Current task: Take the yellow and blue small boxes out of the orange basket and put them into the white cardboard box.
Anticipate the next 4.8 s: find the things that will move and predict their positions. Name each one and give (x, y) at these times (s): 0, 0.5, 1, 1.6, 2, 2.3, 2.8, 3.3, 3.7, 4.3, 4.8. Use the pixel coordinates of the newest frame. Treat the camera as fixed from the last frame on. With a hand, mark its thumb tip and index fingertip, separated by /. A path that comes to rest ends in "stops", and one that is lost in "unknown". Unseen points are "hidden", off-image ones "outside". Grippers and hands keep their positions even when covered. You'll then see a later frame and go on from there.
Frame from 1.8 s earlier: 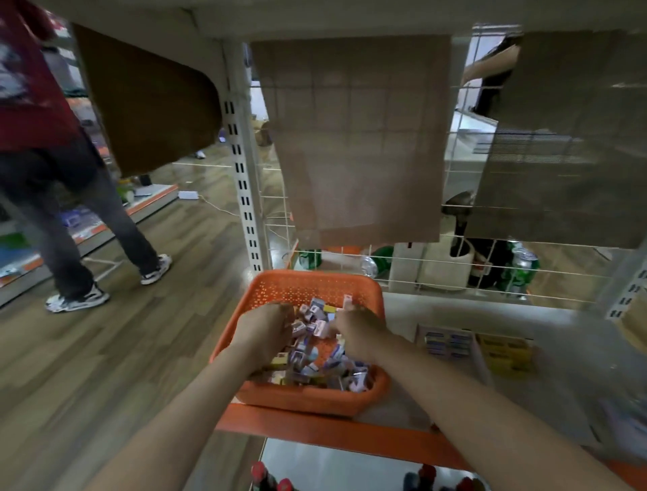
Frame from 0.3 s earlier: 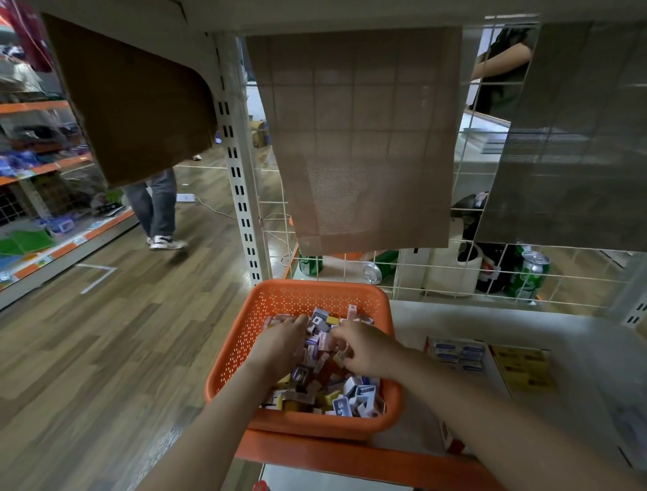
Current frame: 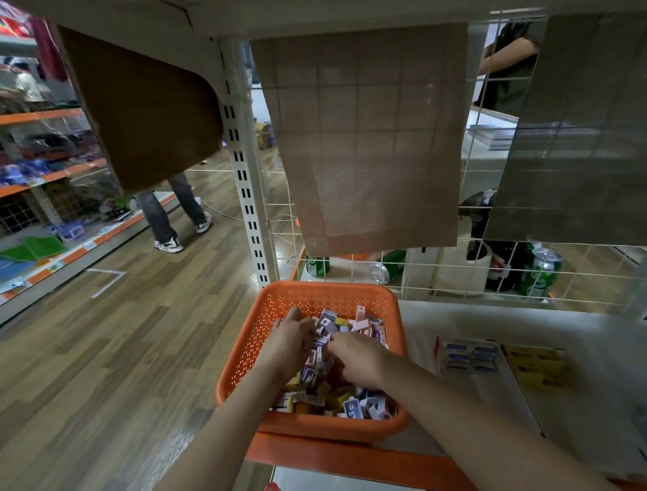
small blue and white box: hidden hidden (330, 318) (402, 318) (441, 341) (440, 346) (440, 348) (444, 348) (457, 352) (487, 358) (458, 361)
small blue and white box: hidden hidden (367, 319) (474, 325) (508, 353) (489, 357) (479, 354) (486, 353) (506, 355) hidden hidden
left hand: (310, 340)/(320, 328) (302, 338)/(315, 323) (330, 324)/(336, 309) (416, 325)/(418, 313) (456, 349)/(462, 337) (457, 349)/(459, 338) (457, 349)/(461, 341) (461, 352)/(469, 303) (487, 362)/(494, 311) (525, 363)/(533, 330) (460, 342)/(467, 318)
right hand: (345, 360)/(334, 355) (334, 357)/(325, 337) (379, 323)/(367, 313) (468, 339)/(460, 325) (504, 364)/(498, 351) (488, 356)/(479, 346) (479, 355)/(476, 350) (468, 357)/(461, 335) (505, 363)/(500, 349) outside (532, 345)/(524, 330)

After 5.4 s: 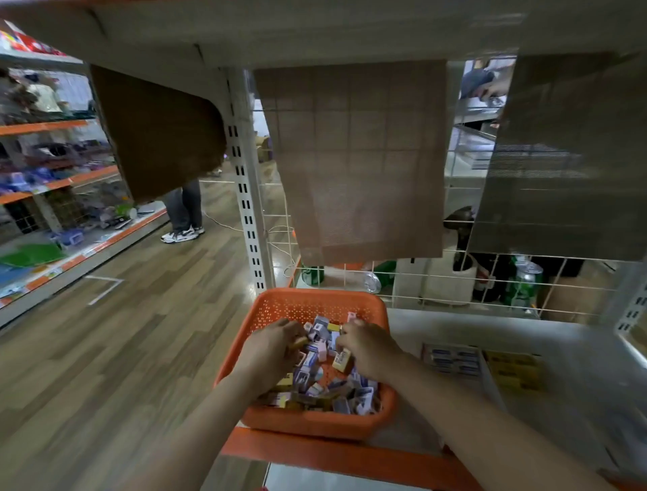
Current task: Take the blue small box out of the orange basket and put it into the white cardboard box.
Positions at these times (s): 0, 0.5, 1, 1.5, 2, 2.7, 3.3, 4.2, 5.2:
small yellow box: (342, 359) (345, 346) (348, 330) (363, 330) (445, 331) (562, 368) (534, 379) hidden hidden
small white and pink box: hidden hidden hidden (323, 329) (388, 328) (478, 356) (480, 365) (485, 366) outside
left hand: (303, 342)/(309, 331) (305, 345)/(314, 329) (319, 342)/(326, 334) (323, 336)/(324, 323) (392, 336)/(397, 318) (484, 357)/(490, 342) (487, 364)/(491, 347) (491, 370)/(492, 316) (534, 383)/(528, 373)
right hand: (360, 343)/(338, 340) (345, 341)/(328, 339) (345, 346)/(342, 329) (356, 343)/(346, 318) (426, 352)/(423, 331) (567, 380)/(564, 365) (541, 381)/(529, 372) (490, 387)/(484, 359) outside

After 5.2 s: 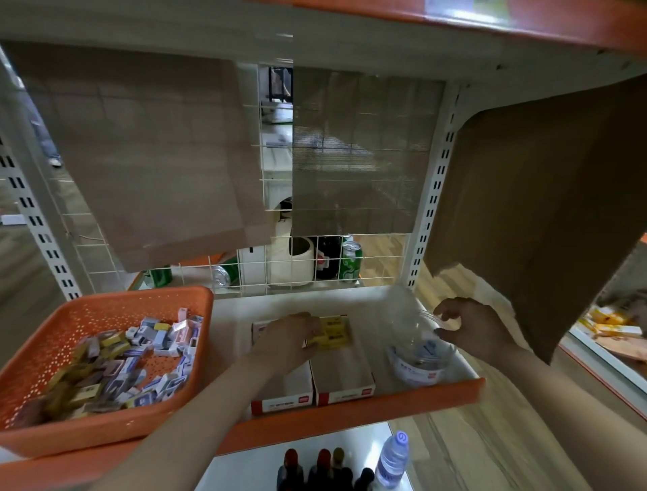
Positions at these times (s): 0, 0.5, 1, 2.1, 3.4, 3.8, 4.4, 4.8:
small white printed box: hidden hidden hidden (163, 353) (404, 310) (430, 322) hidden hidden
small yellow box: hidden hidden hidden hidden (293, 324) (318, 326) (319, 328) (314, 325)
left hand: (320, 337)/(319, 330) (287, 325)/(288, 316) (119, 344)/(134, 335) (87, 385)/(98, 371) (295, 329)/(300, 311) (322, 335)/(326, 315) (317, 335)/(325, 269) (309, 333)/(313, 268)
right hand: (433, 334)/(432, 321) (348, 318)/(343, 310) (171, 345)/(163, 342) (158, 362)/(149, 353) (404, 325)/(393, 315) (432, 336)/(418, 315) (314, 340)/(313, 322) (315, 338)/(314, 323)

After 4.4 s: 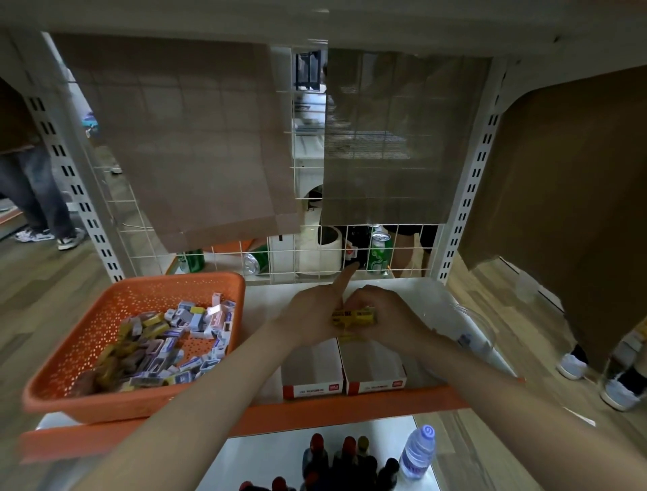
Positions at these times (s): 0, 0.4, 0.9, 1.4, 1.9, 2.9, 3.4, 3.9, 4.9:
small yellow box: (351, 317) (345, 315) (366, 294) (377, 313) (374, 316) (367, 319) (358, 311) hidden hidden
left hand: (349, 324)/(358, 258) (340, 322)/(346, 257) (322, 318)/(330, 263) (331, 319)/(340, 294) (350, 341)/(334, 337) (348, 355)/(335, 363) (336, 316)/(323, 318) (217, 295)/(220, 292) (176, 335)/(163, 334)
right hand: (345, 329)/(345, 311) (346, 327)/(346, 312) (368, 290)/(359, 276) (374, 318)/(368, 302) (374, 321)/(364, 312) (363, 324)/(360, 320) (357, 310)/(350, 305) (251, 300)/(243, 299) (193, 324)/(187, 316)

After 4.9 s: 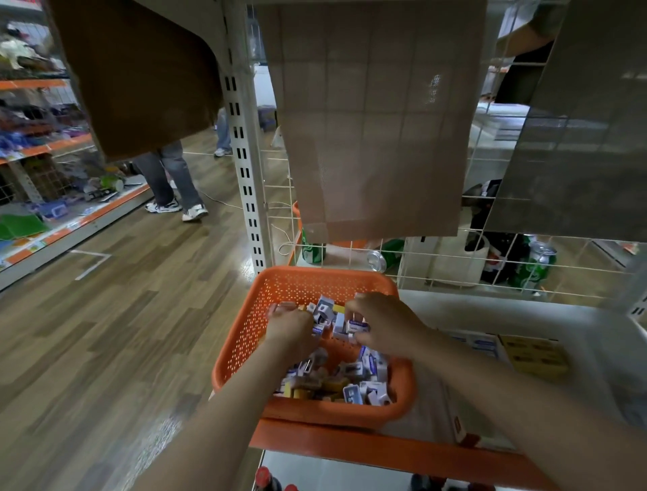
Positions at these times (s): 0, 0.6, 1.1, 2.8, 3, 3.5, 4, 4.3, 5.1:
small blue and white box: (357, 327) (358, 318) (460, 315) (501, 354) (496, 357) hidden hidden hidden hidden
small blue and white box: hidden (325, 320) (390, 312) (473, 350) (473, 356) (463, 367) hidden hidden (459, 367)
left hand: (322, 334)/(307, 330) (329, 321)/(328, 309) (389, 315)/(390, 305) (468, 355)/(470, 299) (461, 363)/(447, 326) (450, 383)/(448, 373) (449, 387)/(440, 375) (464, 350)/(454, 332) (303, 347)/(288, 314)
right hand: (351, 329)/(344, 319) (345, 326)/(344, 323) (460, 323)/(453, 312) (480, 359)/(475, 343) (497, 362)/(493, 346) (476, 368)/(468, 364) (469, 357)/(463, 367) (472, 345)/(472, 347) (358, 356)/(344, 347)

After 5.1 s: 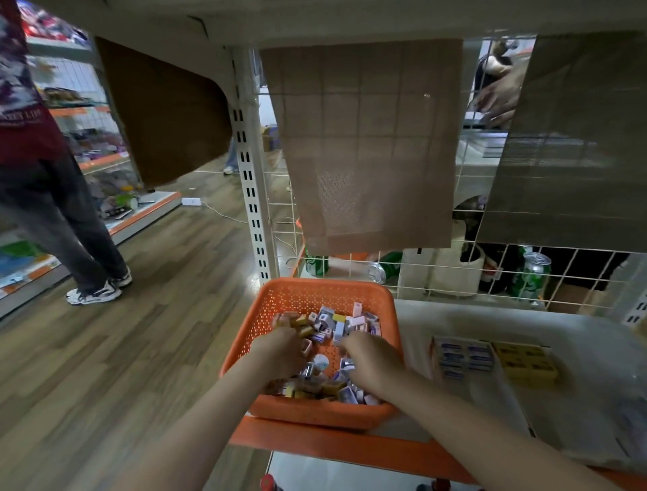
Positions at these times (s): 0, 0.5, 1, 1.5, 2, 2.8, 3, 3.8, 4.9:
small white box with dark blue label: (347, 364) (360, 349) (371, 339) (474, 326) (624, 359) hidden hidden hidden hidden
small white box with dark label: hidden hidden hidden (415, 326) (491, 341) (539, 356) (547, 357) outside hidden
left hand: (304, 353)/(290, 322) (309, 344)/(300, 326) (328, 350)/(320, 338) (411, 332)/(413, 319) (490, 346)/(493, 335) (542, 366)/(547, 331) (549, 369)/(550, 322) (525, 369)/(518, 354) (328, 330)/(328, 323)
right hand: (356, 361)/(343, 352) (360, 347)/(348, 330) (371, 339)/(360, 324) (474, 334)/(467, 323) (625, 370)/(612, 351) (586, 376)/(577, 346) (547, 372)/(535, 346) outside (387, 344)/(375, 335)

